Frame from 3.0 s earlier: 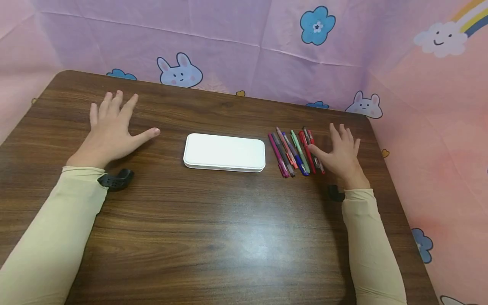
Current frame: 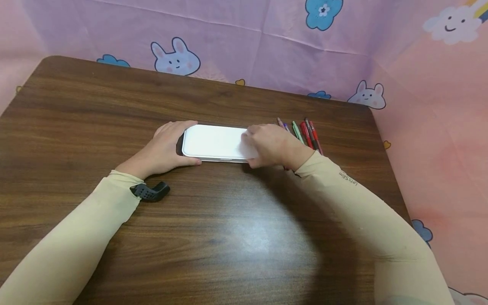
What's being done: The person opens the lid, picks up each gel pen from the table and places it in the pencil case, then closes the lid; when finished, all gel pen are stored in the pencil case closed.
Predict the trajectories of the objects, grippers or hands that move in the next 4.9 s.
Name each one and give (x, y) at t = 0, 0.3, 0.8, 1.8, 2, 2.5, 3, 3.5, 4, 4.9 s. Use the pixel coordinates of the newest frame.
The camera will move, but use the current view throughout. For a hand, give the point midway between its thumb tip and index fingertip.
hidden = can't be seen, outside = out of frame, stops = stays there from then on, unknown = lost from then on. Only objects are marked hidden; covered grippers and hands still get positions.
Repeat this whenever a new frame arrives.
white plastic pencil case: (221, 144) (222, 143) (224, 141) (225, 129) (225, 130) (224, 131) (225, 128) stops
clear gel pen with red grip: (316, 137) (316, 137) (316, 137) (316, 137) (316, 137) (316, 137) (316, 137) (316, 137) (325, 144) (325, 138)
left hand: (191, 142) (191, 141) (186, 134) (185, 132) (187, 137) stops
right hand: (239, 152) (238, 144) (242, 142) (256, 99) (253, 102) (250, 108) (303, 127) (315, 147) (315, 148) (322, 146)

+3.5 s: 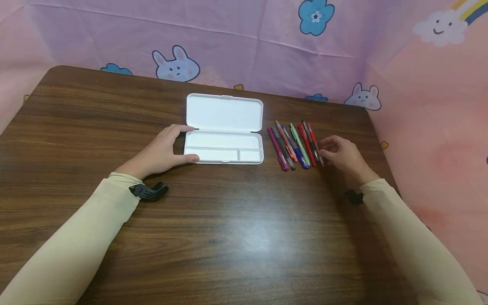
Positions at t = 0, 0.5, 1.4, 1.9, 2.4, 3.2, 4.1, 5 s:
clear gel pen with red grip: (315, 142) (317, 141) (319, 137) (263, 122) (220, 137) (217, 142) stops
right hand: (312, 148) (313, 149) (319, 146) (270, 134) (225, 142) (220, 144) (248, 136) (309, 145)

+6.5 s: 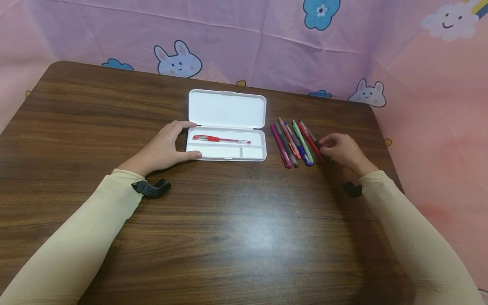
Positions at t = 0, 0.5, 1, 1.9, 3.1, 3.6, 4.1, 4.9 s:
clear gel pen with black grip: (313, 138) (321, 132) (261, 118) (218, 136) stops
right hand: (312, 147) (320, 141) (271, 128) (225, 137) (290, 123) (319, 139) (309, 144) (304, 146)

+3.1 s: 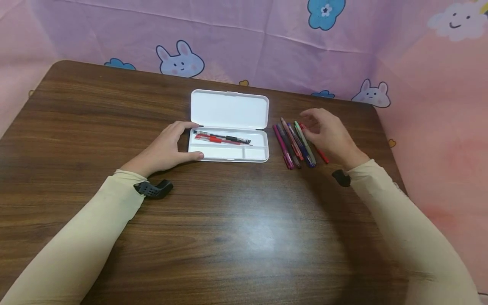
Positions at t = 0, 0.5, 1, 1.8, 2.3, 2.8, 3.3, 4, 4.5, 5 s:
solid red gel pen: (320, 151) (320, 151) (320, 151) (311, 141) (310, 140) (310, 139) (302, 122) (240, 120) (225, 129) (220, 140)
right hand: (293, 124) (322, 140) (312, 145) (307, 147) (307, 147) (310, 144) (302, 130) (247, 127) (230, 134) (225, 142)

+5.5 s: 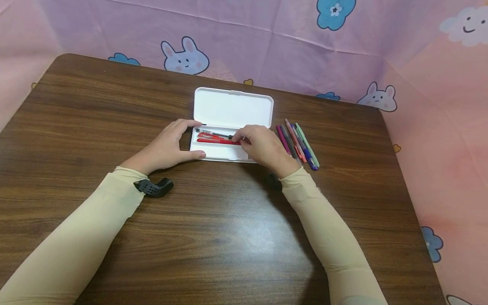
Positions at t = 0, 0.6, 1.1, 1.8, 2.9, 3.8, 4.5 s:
mint green gel pen: (307, 144) (307, 144) (307, 144) (307, 144) (307, 143) (305, 134) (233, 131)
right hand: (229, 141) (236, 136) (264, 118) (308, 150) (304, 155) (308, 145) (244, 138)

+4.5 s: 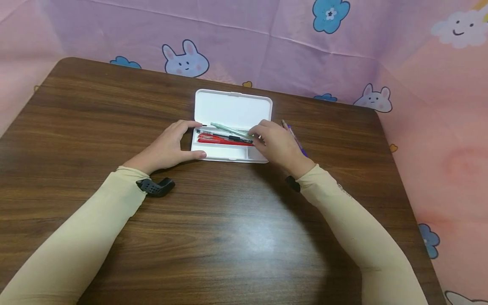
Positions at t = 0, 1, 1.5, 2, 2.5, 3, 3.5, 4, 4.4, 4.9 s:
clear gel pen with blue grip: (299, 145) (299, 145) (299, 145) (299, 145) (299, 145) (301, 145) (305, 144) (307, 148) (307, 136) (246, 131)
right hand: (244, 138) (235, 139) (279, 138) (300, 148) (295, 153) (297, 152) (304, 155) (308, 158) (309, 148) (257, 138)

